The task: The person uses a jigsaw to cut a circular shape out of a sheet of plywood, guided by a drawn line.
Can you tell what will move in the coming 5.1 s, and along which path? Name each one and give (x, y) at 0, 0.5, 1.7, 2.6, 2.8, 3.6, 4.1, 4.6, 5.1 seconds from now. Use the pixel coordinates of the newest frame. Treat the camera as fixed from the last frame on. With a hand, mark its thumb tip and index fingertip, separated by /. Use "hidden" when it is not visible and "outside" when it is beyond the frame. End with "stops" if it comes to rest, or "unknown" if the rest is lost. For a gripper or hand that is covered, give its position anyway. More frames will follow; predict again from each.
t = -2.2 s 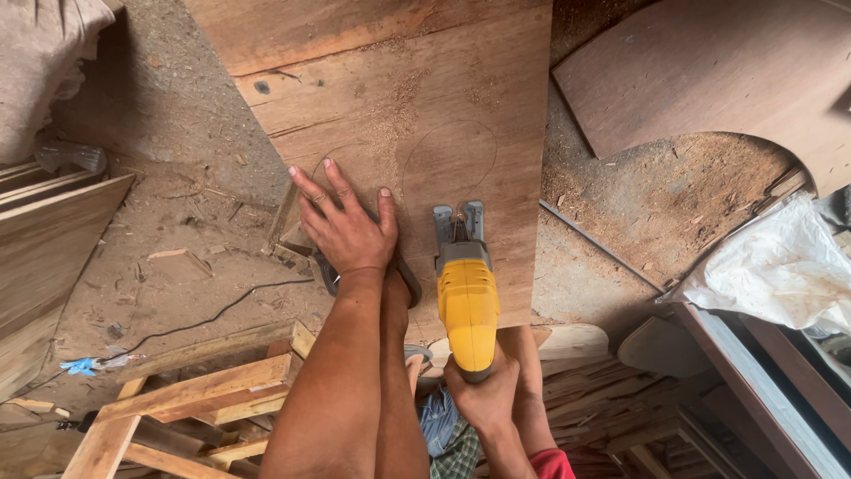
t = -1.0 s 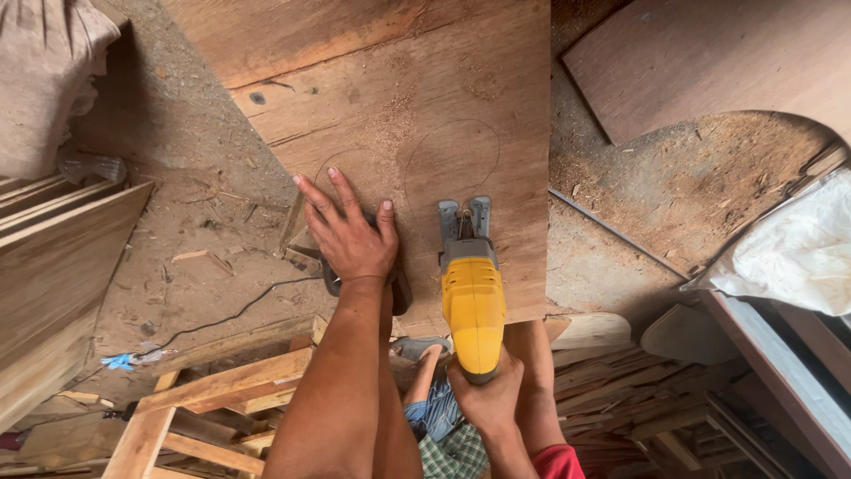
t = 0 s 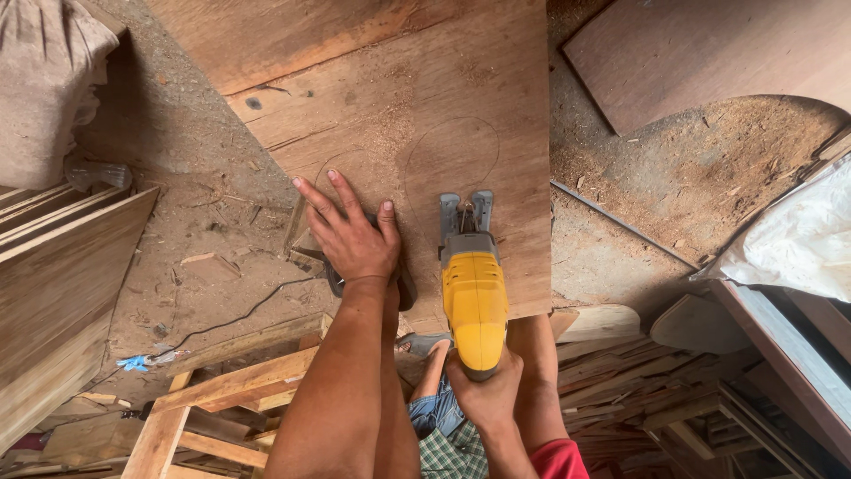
left hand: (387, 198)/(333, 170) (382, 201)/(330, 169) (367, 205)/(334, 173) (368, 211)/(336, 178) (368, 212)/(336, 179) (371, 217)/(339, 183) (374, 216)/(358, 183) stops
right hand: (455, 353)/(463, 343) (450, 352)/(457, 342) (447, 351)/(449, 339) (444, 353)/(453, 340) (442, 353)/(450, 340) (438, 354)/(448, 340) (444, 357)/(456, 340) (441, 349)/(451, 338) (437, 346)/(448, 334)

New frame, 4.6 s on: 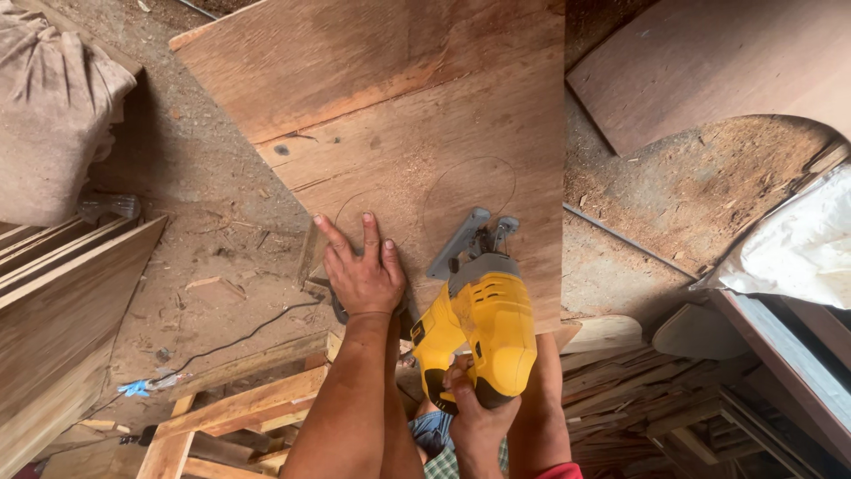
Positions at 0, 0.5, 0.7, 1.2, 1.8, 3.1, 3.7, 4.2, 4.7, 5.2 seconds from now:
yellow jigsaw: (484, 307) (484, 306) (481, 305) (482, 307) (484, 308) (500, 297) (515, 294) (522, 287) (528, 285) (546, 284)
left hand: (386, 240)/(371, 210) (387, 241)/(371, 211) (385, 241)/(369, 213) (388, 243)/(371, 217) (388, 246)/(371, 221) (392, 246)/(374, 219) (399, 245)/(384, 221) (402, 244)/(389, 219) stops
right hand: (458, 373)/(468, 361) (455, 370)/(466, 358) (454, 368)/(462, 359) (454, 371)/(466, 363) (456, 371)/(471, 361) (478, 367)/(487, 355) (497, 364)/(503, 356) (508, 364)/(518, 347) (515, 356)/(525, 344) (531, 357)/(535, 349)

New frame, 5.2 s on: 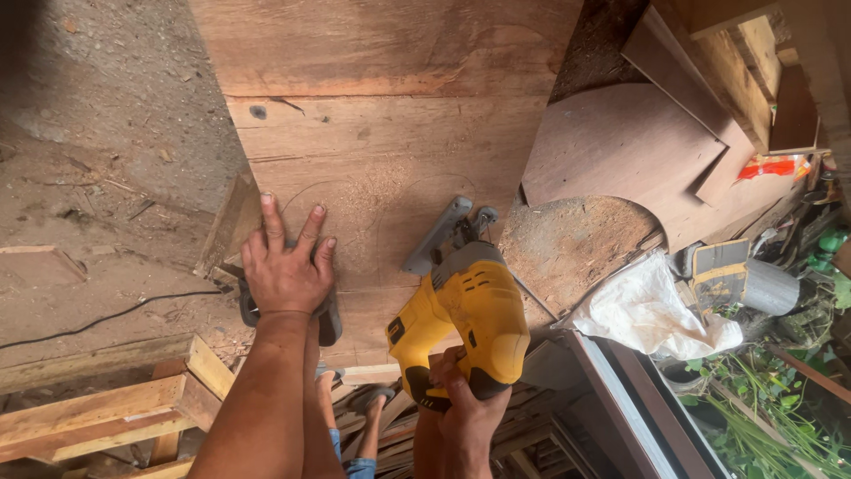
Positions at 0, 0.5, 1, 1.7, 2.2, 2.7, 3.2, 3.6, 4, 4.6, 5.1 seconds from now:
yellow jigsaw: (469, 301) (473, 297) (481, 292) (480, 292) (480, 296) (477, 292) (481, 290) (483, 289) (476, 297) (478, 295) (447, 326)
left hand: (332, 238)/(324, 209) (336, 237)/(330, 208) (337, 234)/(331, 205) (341, 226)/(331, 188) (356, 230)/(343, 195) (358, 233)/(348, 200) (356, 231)/(347, 196) (358, 228)/(351, 193) stops
right hand: (447, 368)/(451, 361) (459, 362)/(460, 353) (473, 358)/(476, 344) (471, 350)/(472, 341) (483, 345)/(493, 337) (487, 342)/(497, 332) (494, 343)/(505, 329) (503, 342)/(513, 325) (504, 345)/(520, 325) (504, 345)/(515, 322) (501, 372)/(487, 337)

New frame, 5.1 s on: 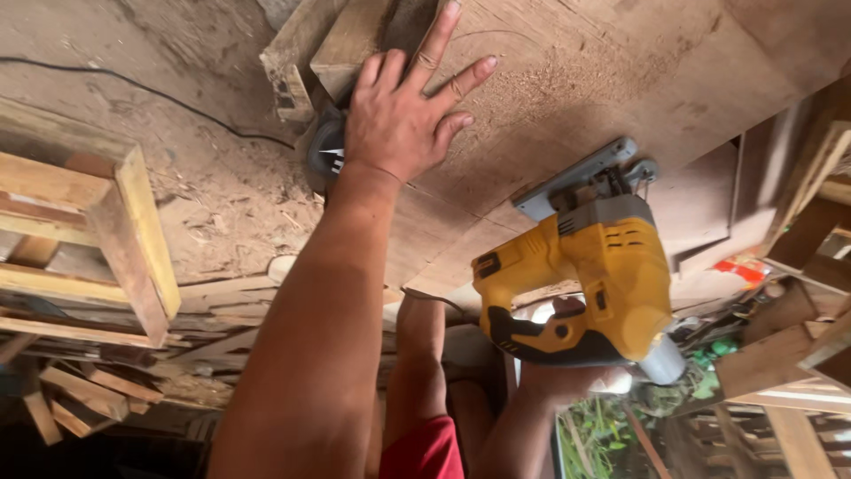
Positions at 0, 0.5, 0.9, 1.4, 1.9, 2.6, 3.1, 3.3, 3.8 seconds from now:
yellow jigsaw: (592, 259) (557, 281) (557, 281) (557, 281) (557, 281) (557, 281) (557, 281) (591, 283) (598, 270)
black power cord with blue tape: (146, 88) outside (449, 302) outside outside (176, 104) stops
left hand: (466, 114)/(497, 64) (462, 102)/(489, 49) (465, 108)/(493, 54) (155, 149)/(119, 112) (370, 152)/(356, 121) (414, 101)/(404, 63) (411, 114)/(429, 74) (290, 178)/(265, 126) (481, 52)/outside
right hand: (560, 332)/(551, 292) (387, 295)/(384, 298) (534, 304)/(533, 309) (399, 109)/(403, 71) (396, 103)/(408, 67) (592, 288)/(613, 277) (614, 329)/(624, 305) (539, 292)/(555, 276) (546, 301)/(562, 284)

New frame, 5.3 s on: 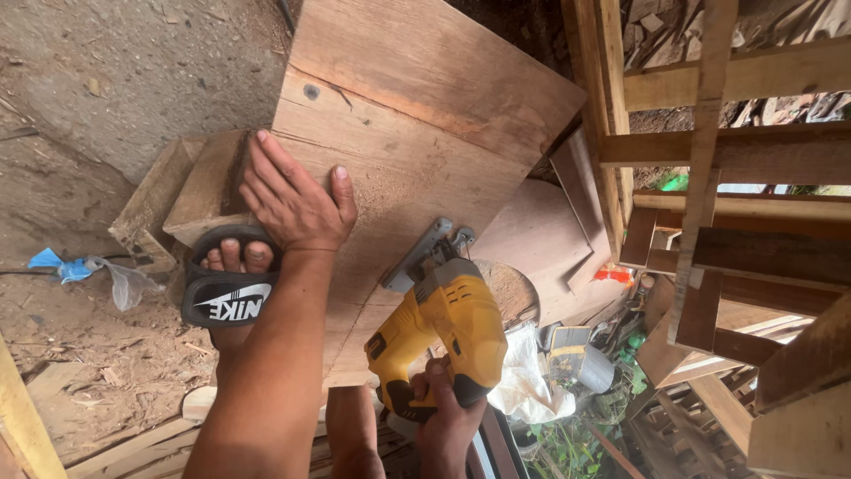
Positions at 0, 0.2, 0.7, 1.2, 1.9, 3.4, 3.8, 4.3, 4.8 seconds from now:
yellow jigsaw: (443, 315) (443, 312) (441, 307) (446, 311) (443, 310) (452, 305) (457, 302) (457, 303) (440, 313)
left hand: (338, 157)/(256, 120) (338, 160)/(256, 124) (338, 162)/(258, 128) (342, 158)/(259, 125) (347, 154)/(267, 120) (358, 147)/(284, 112) (357, 144)/(281, 107) (361, 141)/(288, 107) (361, 139)/(292, 107)
right hand: (435, 368)/(445, 360) (435, 366)/(443, 360) (437, 364)/(443, 361) (448, 365)/(455, 355) (463, 360)/(472, 347) (505, 344)/(511, 330) (505, 339)/(508, 333) (517, 335)/(525, 319) (520, 331)/(526, 316)

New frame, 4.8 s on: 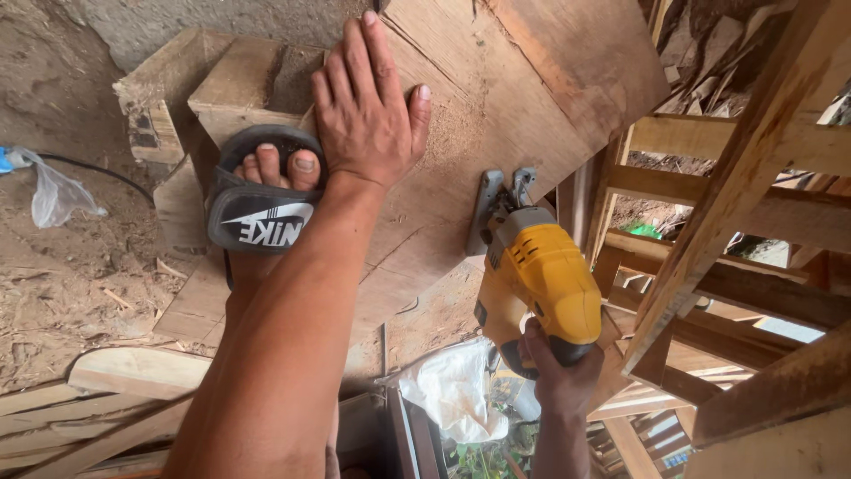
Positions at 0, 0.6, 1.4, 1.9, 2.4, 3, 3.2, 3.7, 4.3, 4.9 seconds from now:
yellow jigsaw: (535, 269) (540, 263) (545, 260) (549, 261) (551, 262) (553, 255) (554, 255) (558, 246) (563, 241) (555, 239)
left hand: (420, 86)/(366, 21) (419, 83)/(363, 25) (399, 37)/(373, 52) unknown
right hand: (531, 330)/(537, 316) (536, 325)/(542, 313) (546, 326)/(554, 315) (548, 330)/(556, 315) (550, 328)/(556, 316) (556, 324)/(560, 316) (556, 323)/(562, 313) (568, 317)/(576, 305) (578, 313)/(583, 296) (575, 311)/(579, 285)

